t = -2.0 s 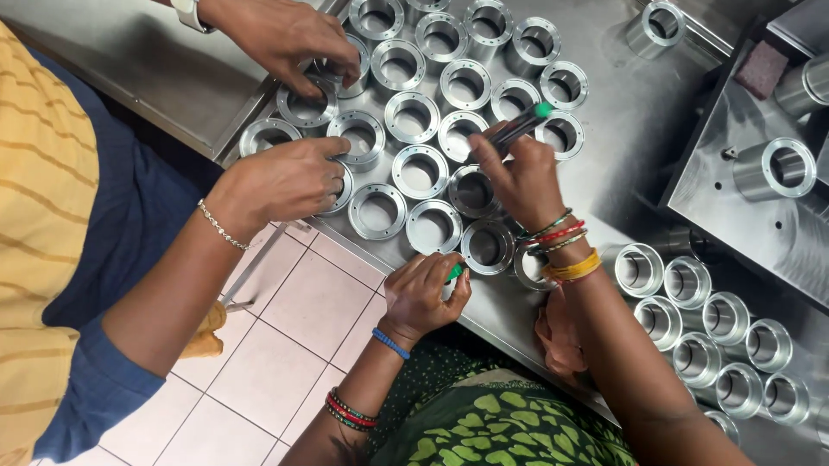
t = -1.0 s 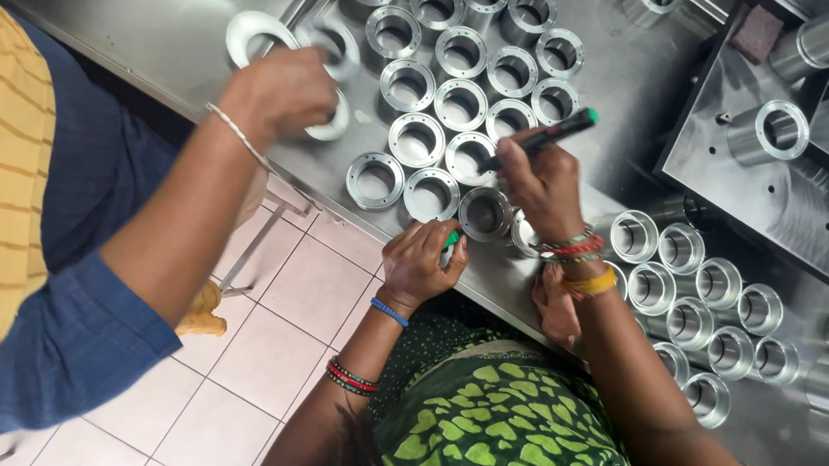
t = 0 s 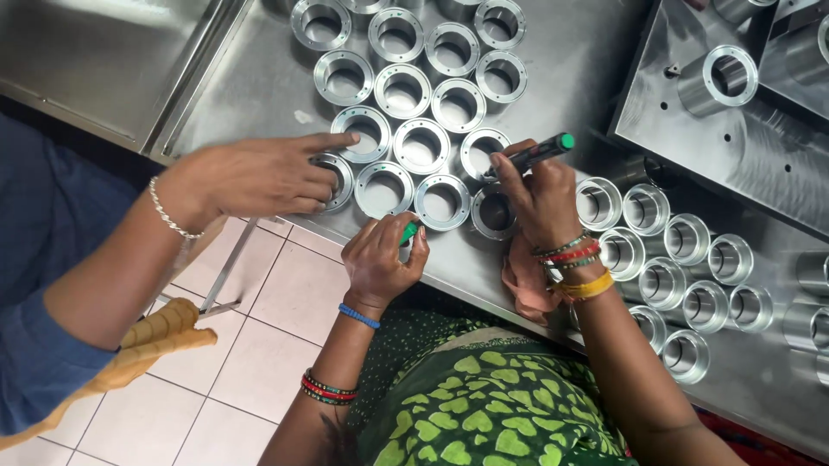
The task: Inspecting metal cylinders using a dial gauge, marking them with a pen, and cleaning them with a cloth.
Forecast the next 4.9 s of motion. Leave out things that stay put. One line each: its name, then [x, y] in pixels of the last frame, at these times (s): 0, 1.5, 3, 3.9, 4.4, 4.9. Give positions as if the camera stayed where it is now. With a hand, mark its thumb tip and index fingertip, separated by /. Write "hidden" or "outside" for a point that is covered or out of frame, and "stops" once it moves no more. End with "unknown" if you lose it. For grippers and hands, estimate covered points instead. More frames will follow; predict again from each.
black marker pen with green end: [531, 155] [578, 33] outside outside [694, 25] [702, 290]
green marker cap: [408, 233] [409, 235] [407, 229] [417, 239] [422, 245] [564, 293]
left hand: [419, 225]/[415, 216] [419, 228]/[414, 216] [417, 223]/[411, 210] [405, 228]/[420, 234] [442, 247]/[437, 227] [573, 304]/[572, 242]
right hand: [496, 157]/[503, 160] [528, 35]/[525, 68] outside/[535, 9] outside [671, 7]/[624, 43] [681, 281]/[662, 279]

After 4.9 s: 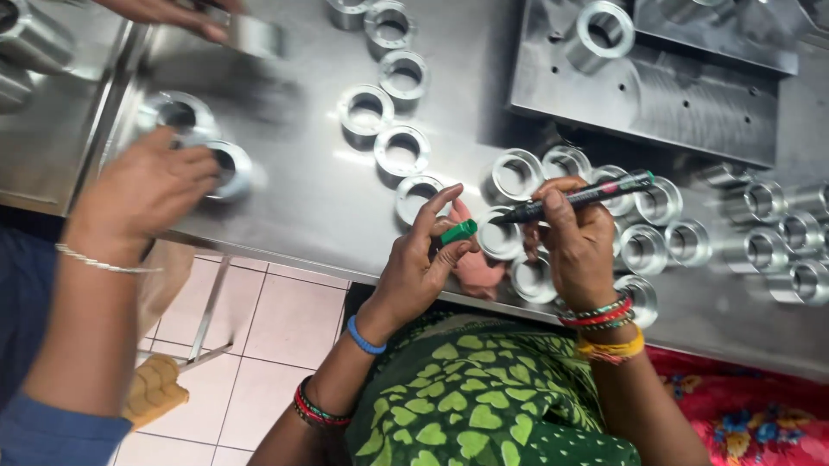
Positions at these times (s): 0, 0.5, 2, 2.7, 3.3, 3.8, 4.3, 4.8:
black marker pen with green end: [574, 198] [579, 294] hidden hidden hidden hidden hidden hidden
green marker cap: [457, 233] [512, 308] hidden hidden hidden hidden hidden hidden
pink cloth: [474, 265] [474, 265] [474, 265] [501, 276] [532, 296] [572, 258] [510, 233] [538, 233]
hollow steel cylinder: [501, 234] [501, 234] [501, 234] [501, 234] [501, 234] [482, 232] [524, 262] [538, 244]
left hand: [468, 241]/[452, 184] [508, 323]/[536, 265] [526, 210]/[534, 186] [539, 218]/[540, 214] [472, 169]/[478, 156] [502, 267]/[498, 247] [542, 292]/[538, 273] [541, 282]/[534, 258]
right hand: [552, 195]/[542, 199] [530, 299]/[523, 298] [659, 264]/[646, 256] [535, 288]/[553, 218] [586, 304]/[580, 295] [582, 261]/[588, 237] [525, 263]/[525, 217] [549, 254]/[549, 211]

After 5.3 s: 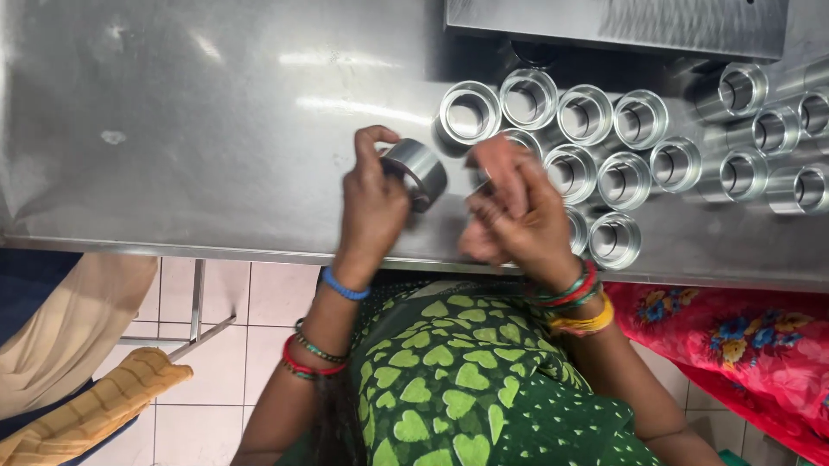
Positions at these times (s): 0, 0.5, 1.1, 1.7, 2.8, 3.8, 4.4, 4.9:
pink cloth: [499, 181] [644, 192] [446, 186] [493, 243] [569, 200] [513, 196] [537, 195] [597, 189]
hollow steel cylinder: [414, 173] [307, 139] stops
hollow steel cylinder: [517, 228] [517, 228] [500, 197] [576, 192] [417, 168] [378, 111] stops
hollow steel cylinder: [469, 113] [469, 113] [469, 113] [469, 113] [469, 113] [515, 215] [497, 178] [413, 191]
left hand: [401, 172]/[395, 130] [452, 226]/[487, 200] [449, 210]/[445, 194] [500, 256]/[493, 235] [370, 158]/[384, 135] [510, 253]/[511, 229] [484, 206]/[491, 149] [400, 174]/[417, 149]
right hand: [471, 202]/[490, 152] [626, 184]/[646, 160] [462, 201]/[458, 173] [492, 208]/[482, 162] [548, 208]/[566, 175] [511, 222]/[494, 173] [510, 219]/[536, 169] [575, 193]/[597, 161]

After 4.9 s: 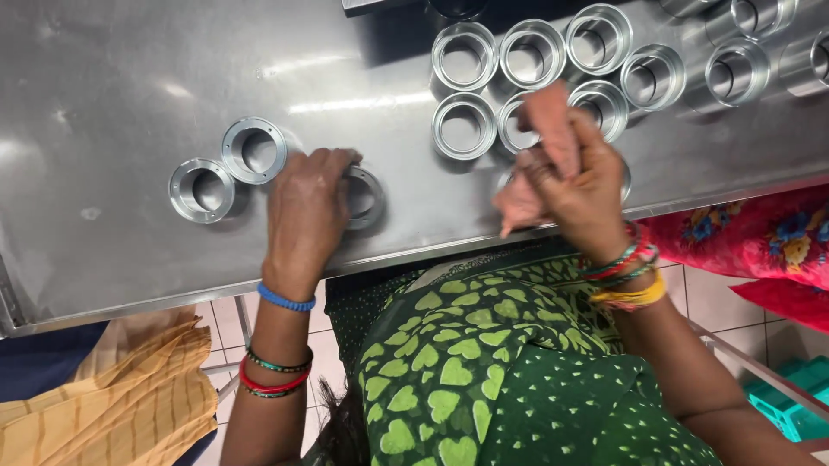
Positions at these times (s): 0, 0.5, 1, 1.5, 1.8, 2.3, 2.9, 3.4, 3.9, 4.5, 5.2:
pink cloth: [541, 149] [540, 136] [459, 171] [521, 145] [494, 161] [570, 146] [465, 131] [495, 212] [493, 153] [589, 147] [475, 154]
hollow steel cylinder: [356, 198] [309, 191] stops
hollow steel cylinder: [464, 126] [465, 132] [479, 194] [474, 152] [439, 143] [338, 130] stops
hollow steel cylinder: [464, 56] [464, 56] [464, 56] [464, 56] [464, 56] [464, 56] [471, 176] [493, 168] [434, 140] [388, 182] [388, 182]
hollow steel cylinder: [459, 6] [459, 6] [459, 6] [459, 6] [459, 6] [459, 6] [459, 6] [459, 6] [459, 6] [459, 6] [479, 175]
left hand: [344, 183]/[352, 154] [465, 176]/[463, 160] [480, 235]/[477, 202] [451, 197]/[455, 147] [426, 152]/[420, 95] [430, 105]/[463, 61] [461, 227]/[460, 202] [491, 226]/[486, 195] [435, 159]/[424, 87] [448, 99]/[474, 68] [473, 202]/[472, 174]
right hand: [521, 157]/[536, 117] [527, 163]/[533, 109] [477, 190]/[445, 144] [499, 184]/[509, 124] [469, 190]/[484, 137] [548, 152]/[556, 116] [474, 178]/[467, 120] [483, 175]/[456, 150] [461, 186]/[483, 127] [571, 143]/[586, 110] [474, 187]/[469, 147]

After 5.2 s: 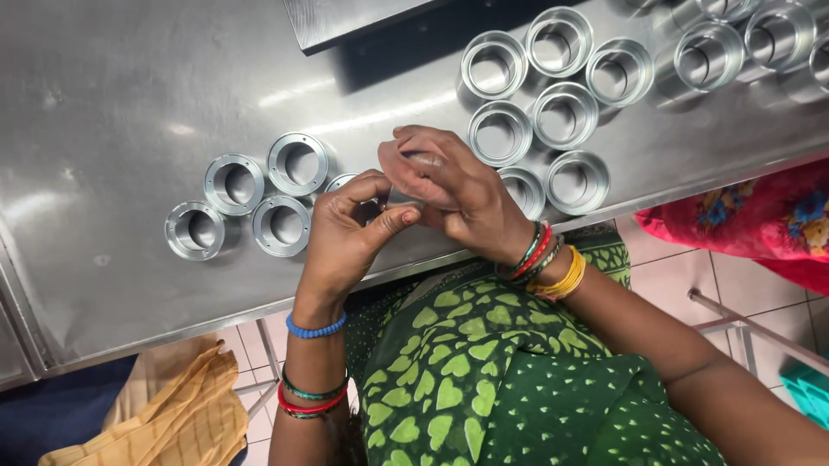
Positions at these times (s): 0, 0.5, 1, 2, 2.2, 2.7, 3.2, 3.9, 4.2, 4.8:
pink cloth: [412, 173] [430, 184] [473, 148] [573, 152] [442, 181] [453, 189] [485, 179] [578, 158] [487, 167] [484, 147]
hollow steel cylinder: [403, 198] [417, 214] [416, 169] [340, 156] stops
hollow steel cylinder: [518, 194] hidden hidden [463, 208] [427, 206] [442, 215] [427, 174] [384, 219] stops
hollow steel cylinder: [500, 132] [500, 132] [500, 132] [500, 132] [500, 132] [500, 132] [500, 132] [483, 138] [460, 185] [475, 186]
left hand: [419, 219]/[416, 192] [445, 232]/[446, 206] [418, 214]/[412, 180] [438, 237]/[452, 232] [443, 217]/[433, 200] [463, 242]/[463, 224] [420, 209]/[413, 154] [457, 181]/[487, 150] [469, 191]/[469, 163] [483, 240]/[479, 211]
right hand: [422, 204]/[400, 169] [439, 192]/[419, 143] [448, 189]/[453, 127] [556, 163]/[568, 134] [458, 200]/[436, 176] [442, 206]/[428, 175] [455, 213]/[469, 149] [558, 160]/[571, 128] [505, 185]/[472, 155] [486, 188]/[461, 127]

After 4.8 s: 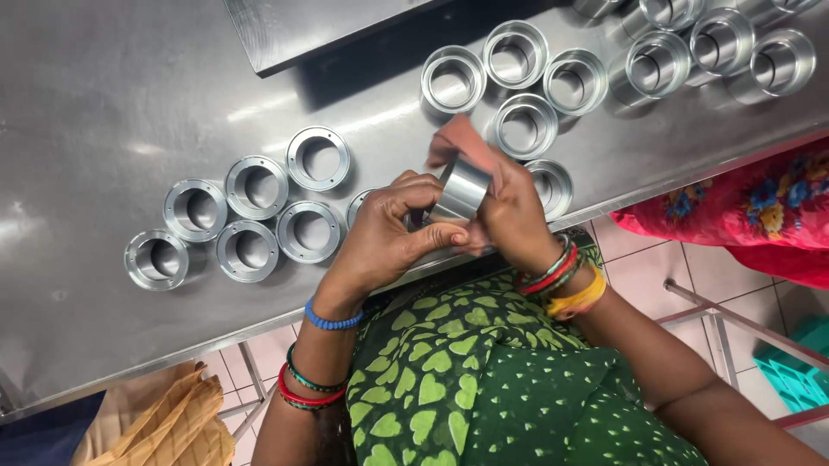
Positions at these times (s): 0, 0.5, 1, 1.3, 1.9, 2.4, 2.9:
pink cloth: [469, 153] [484, 166] [536, 179] [525, 177] [514, 185] [525, 227] [514, 233]
hollow steel cylinder: [460, 190] [426, 158] [406, 173] [406, 185] stops
left hand: [467, 244]/[464, 215] [420, 171]/[416, 111] [403, 163]/[390, 125] [437, 234]/[444, 226] [484, 291]/[486, 289] [426, 215]/[416, 181] [409, 264]/[377, 223]
right hand: [471, 193]/[447, 132] [452, 197]/[469, 132] [517, 186]/[526, 150] [509, 185]/[512, 153] [500, 194]/[499, 171] [518, 233]/[509, 210] [511, 239]/[497, 213]

